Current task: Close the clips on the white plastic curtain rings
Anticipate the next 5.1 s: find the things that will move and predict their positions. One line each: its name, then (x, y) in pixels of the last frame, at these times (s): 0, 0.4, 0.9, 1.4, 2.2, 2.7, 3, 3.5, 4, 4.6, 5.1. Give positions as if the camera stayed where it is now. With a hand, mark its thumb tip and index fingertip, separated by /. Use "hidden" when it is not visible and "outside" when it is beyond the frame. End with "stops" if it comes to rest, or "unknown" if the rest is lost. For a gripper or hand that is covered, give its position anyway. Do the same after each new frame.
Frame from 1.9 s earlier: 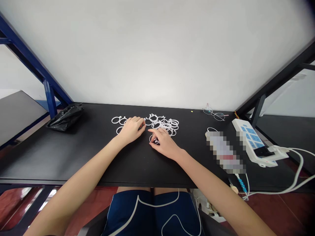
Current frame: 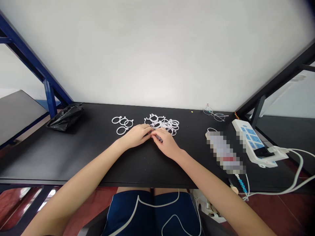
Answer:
left hand: (152, 134)/(153, 135) (152, 132)/(152, 134) (149, 128)/(150, 130) stops

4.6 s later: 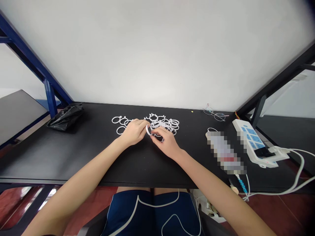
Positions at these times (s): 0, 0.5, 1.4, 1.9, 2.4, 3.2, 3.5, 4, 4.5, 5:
left hand: (148, 126)/(149, 128) (148, 126)/(149, 129) (148, 125)/(149, 128) (150, 125)/(151, 129) (149, 130)/(155, 123) (153, 130)/(150, 129) (153, 129)/(150, 130) (152, 130)/(150, 131) (154, 131)/(154, 126) (152, 132)/(158, 123)

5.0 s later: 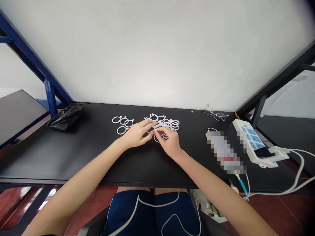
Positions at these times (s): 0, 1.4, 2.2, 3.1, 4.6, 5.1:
white plastic curtain ring: (150, 129) (135, 123) hidden (132, 125) stops
left hand: (153, 132)/(159, 123) (139, 125)/(139, 123) (137, 124)/(136, 124) (149, 131)/(154, 124) (150, 132)/(149, 132) (151, 133)/(152, 131)
right hand: (157, 131)/(155, 133) (157, 136)/(153, 137) (156, 138)/(151, 139) (155, 139)/(151, 141) (165, 127)/(159, 127) (164, 127)/(158, 129)

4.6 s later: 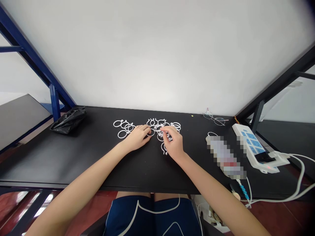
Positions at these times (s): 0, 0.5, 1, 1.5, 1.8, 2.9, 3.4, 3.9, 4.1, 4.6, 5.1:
left hand: (151, 136)/(150, 135) (152, 137)/(152, 135) (152, 137)/(152, 136) (156, 141)/(157, 132) (158, 142)/(157, 137) (159, 134)/(157, 135) (154, 132)/(151, 130) (152, 130)/(150, 127) stops
right hand: (166, 131)/(160, 131) (165, 132)/(158, 133) (164, 132)/(157, 133) (162, 132)/(159, 131) (162, 133)/(158, 131) (163, 134)/(157, 134) (163, 133)/(158, 134) (161, 133)/(159, 128) (160, 134)/(157, 132) (158, 136)/(155, 134) (157, 137)/(155, 134)

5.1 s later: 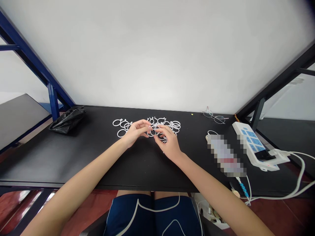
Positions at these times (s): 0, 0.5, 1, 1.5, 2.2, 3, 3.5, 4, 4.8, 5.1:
left hand: (152, 128)/(151, 126) (152, 128)/(149, 127) (152, 129)/(149, 128) (151, 126)/(150, 127) (152, 127)/(152, 127) (153, 129)/(154, 129) (154, 131)/(155, 130) stops

